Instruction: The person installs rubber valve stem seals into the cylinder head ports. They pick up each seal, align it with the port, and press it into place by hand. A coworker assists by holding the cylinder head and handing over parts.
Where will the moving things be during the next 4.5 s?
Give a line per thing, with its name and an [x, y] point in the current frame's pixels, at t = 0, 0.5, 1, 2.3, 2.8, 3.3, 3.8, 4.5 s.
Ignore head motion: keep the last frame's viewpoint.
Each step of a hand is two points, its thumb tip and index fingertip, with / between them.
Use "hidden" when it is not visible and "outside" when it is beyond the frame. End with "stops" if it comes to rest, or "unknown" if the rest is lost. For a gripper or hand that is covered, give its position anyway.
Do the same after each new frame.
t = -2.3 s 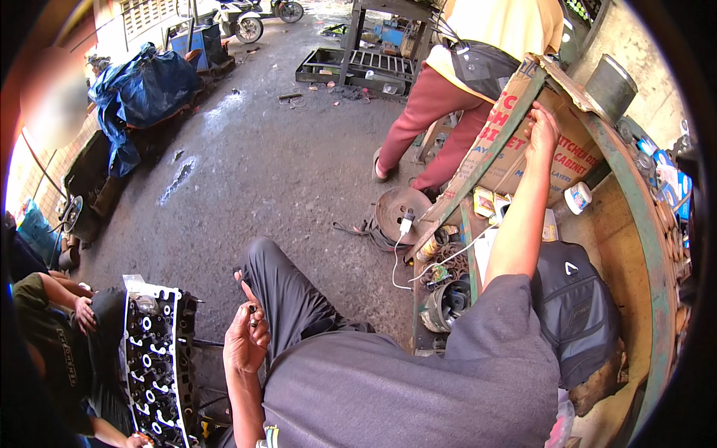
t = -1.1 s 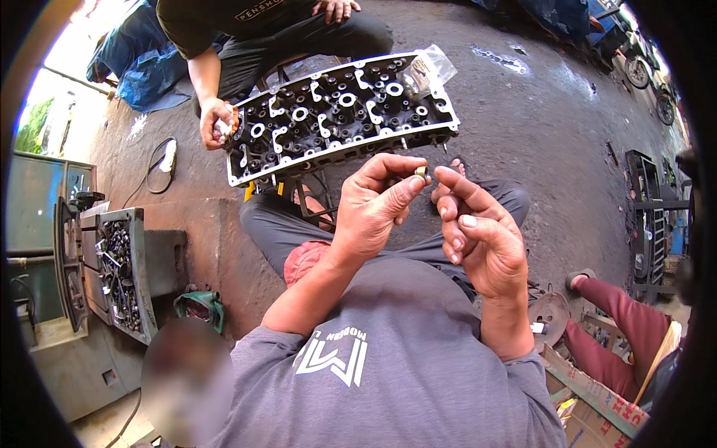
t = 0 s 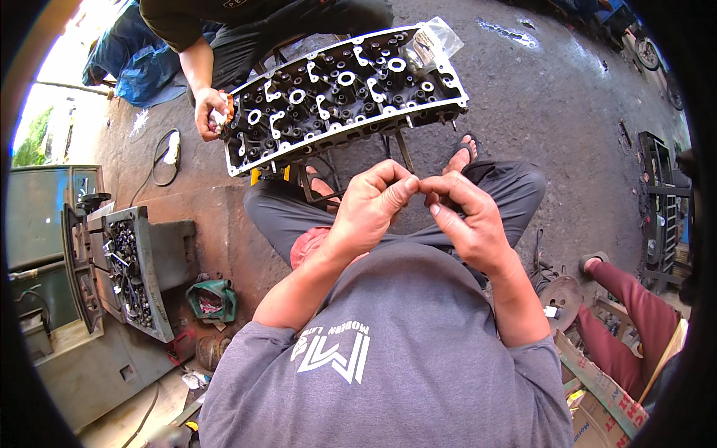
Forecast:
clear plastic bag of parts: [430, 47] [430, 47] [430, 47] [399, 36] stops
small rubber valve stem seal: [418, 184] [413, 154] hidden hidden hidden hidden hidden hidden
left hand: [418, 185]/[414, 191] [411, 161]/[405, 150] [401, 78]/[400, 76] [278, 156]/[277, 151] [250, 197]/[249, 198] [250, 201]/[251, 203] [251, 202]/[252, 203] [242, 194]/[243, 194]
right hand: [438, 209]/[426, 191] [462, 158]/[452, 156] [502, 78]/[496, 74] [407, 22]/[409, 16] [418, 85]/[423, 82] [424, 83]/[427, 85] [426, 88]/[428, 89] [444, 69]/[449, 73]

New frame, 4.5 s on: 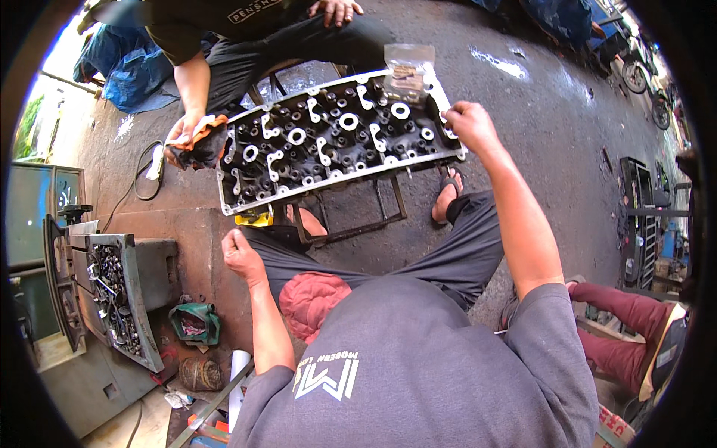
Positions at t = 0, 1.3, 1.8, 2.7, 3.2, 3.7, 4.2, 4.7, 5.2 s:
left hand: [233, 229]/[234, 228] [336, 127]/[331, 128] [240, 215]/[242, 218] [221, 219]/[225, 220] [397, 118]/[389, 110] [406, 130]/[403, 120] [417, 117]/[409, 109] [243, 219]/[247, 226] [252, 237]/[252, 233]
right hand: [444, 114]/[448, 117] [435, 129]/[440, 127] [431, 115]/[436, 114] [431, 120]/[438, 115] [474, 155]/[472, 154] [458, 159]/[457, 160] [454, 159]/[453, 158] [424, 120]/[428, 132] [411, 121]/[424, 133]

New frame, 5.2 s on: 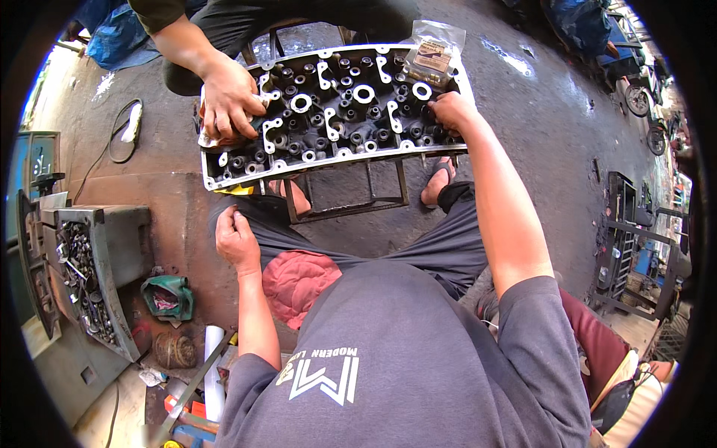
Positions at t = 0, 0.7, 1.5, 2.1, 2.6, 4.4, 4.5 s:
left hand: [235, 213]/[235, 208] [234, 213]/[233, 204] [336, 214]/[341, 214] [338, 208]/[339, 208] [343, 224]/[341, 221] [432, 245]/[431, 215] [432, 245]/[431, 216]
right hand: [422, 102]/[434, 117] [447, 86]/[448, 94] [564, 416]/[568, 416] [574, 447]/[581, 447] [574, 446]/[578, 442] [483, 270]/[458, 231] [482, 269]/[457, 231]

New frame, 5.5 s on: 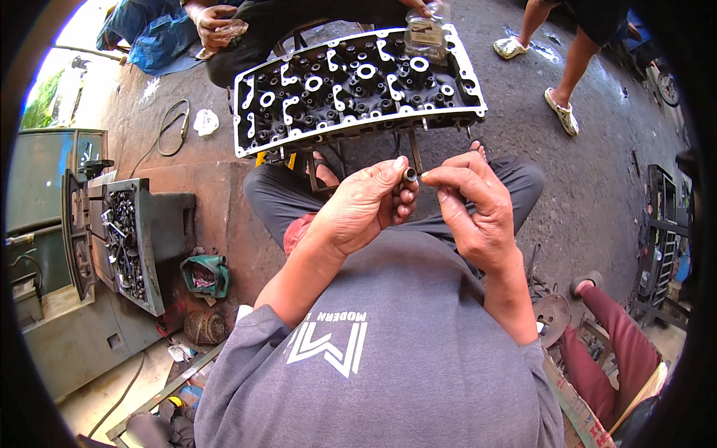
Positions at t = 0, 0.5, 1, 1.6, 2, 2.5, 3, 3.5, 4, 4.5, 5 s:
red cloth rag: [298, 233] [298, 233] [298, 233] [298, 233] [298, 233] [298, 233] [298, 233] [298, 233] [315, 242] [338, 202] [307, 243]
left hand: [396, 158]/[407, 178] [412, 164]/[406, 159] [409, 81]/[399, 76] [406, 89]/[395, 84] [402, 91]/[396, 84] [398, 83]/[397, 84] [410, 83]/[404, 77] [324, 243]/[318, 227] [304, 229]/[308, 222] [280, 162]/[295, 152] [273, 204]/[273, 206]
right hand: [446, 192]/[431, 180] [456, 183]/[445, 172] [538, 148]/[537, 142] [534, 144]/[532, 140] [532, 149]/[531, 146] [527, 146]/[526, 143] [533, 146]/[533, 142] [528, 147]/[531, 137] [414, 181]/[403, 153] [312, 221]/[298, 181] [414, 91]/[412, 86]

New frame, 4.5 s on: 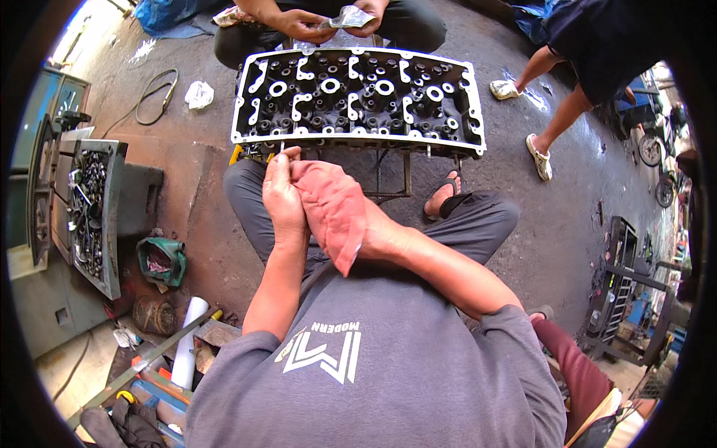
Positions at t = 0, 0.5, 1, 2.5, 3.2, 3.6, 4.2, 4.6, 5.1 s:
red cloth rag: [333, 211] [289, 245] stops
left hand: [280, 157]/[296, 150] [257, 199]/[256, 201] [263, 201]/[261, 203] [262, 204]/[262, 203] [258, 207]/[260, 204] [273, 216]/[272, 206] [407, 103]/[400, 59] [405, 108]/[400, 71] [409, 109]/[399, 79]
right hand: [311, 226]/[304, 183] [424, 118]/[423, 112] [431, 105]/[435, 90] [429, 112]/[434, 94] [426, 112]/[431, 91] [495, 181]/[503, 170] [496, 208]/[514, 200] stops

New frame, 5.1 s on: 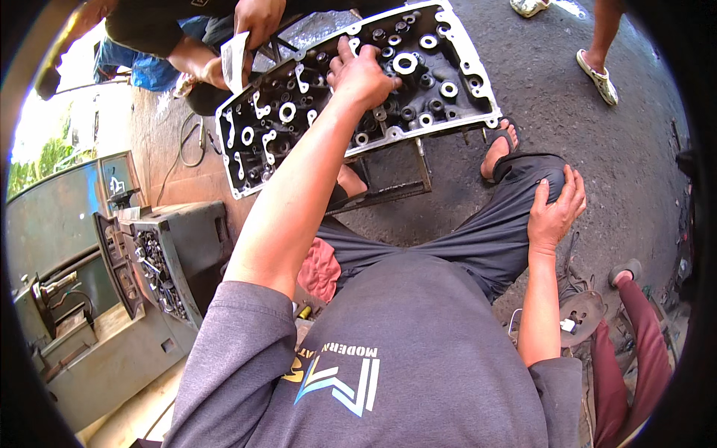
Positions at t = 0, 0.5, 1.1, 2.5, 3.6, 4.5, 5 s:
handful of valve stem seals: hidden hidden hidden [349, 65] [485, 206] [455, 207] [440, 237]
left hand: [398, 84]/[374, 53] [374, 75]/[366, 41] [398, 85]/[409, 22] [317, 55]/[347, 44] [492, 197]/[508, 193] [465, 192]/[475, 198] [432, 225]/[451, 222]
right hand: [546, 181]/[568, 168] [547, 181]/[569, 168] [550, 183]/[570, 168] [523, 235]/[515, 237] unknown

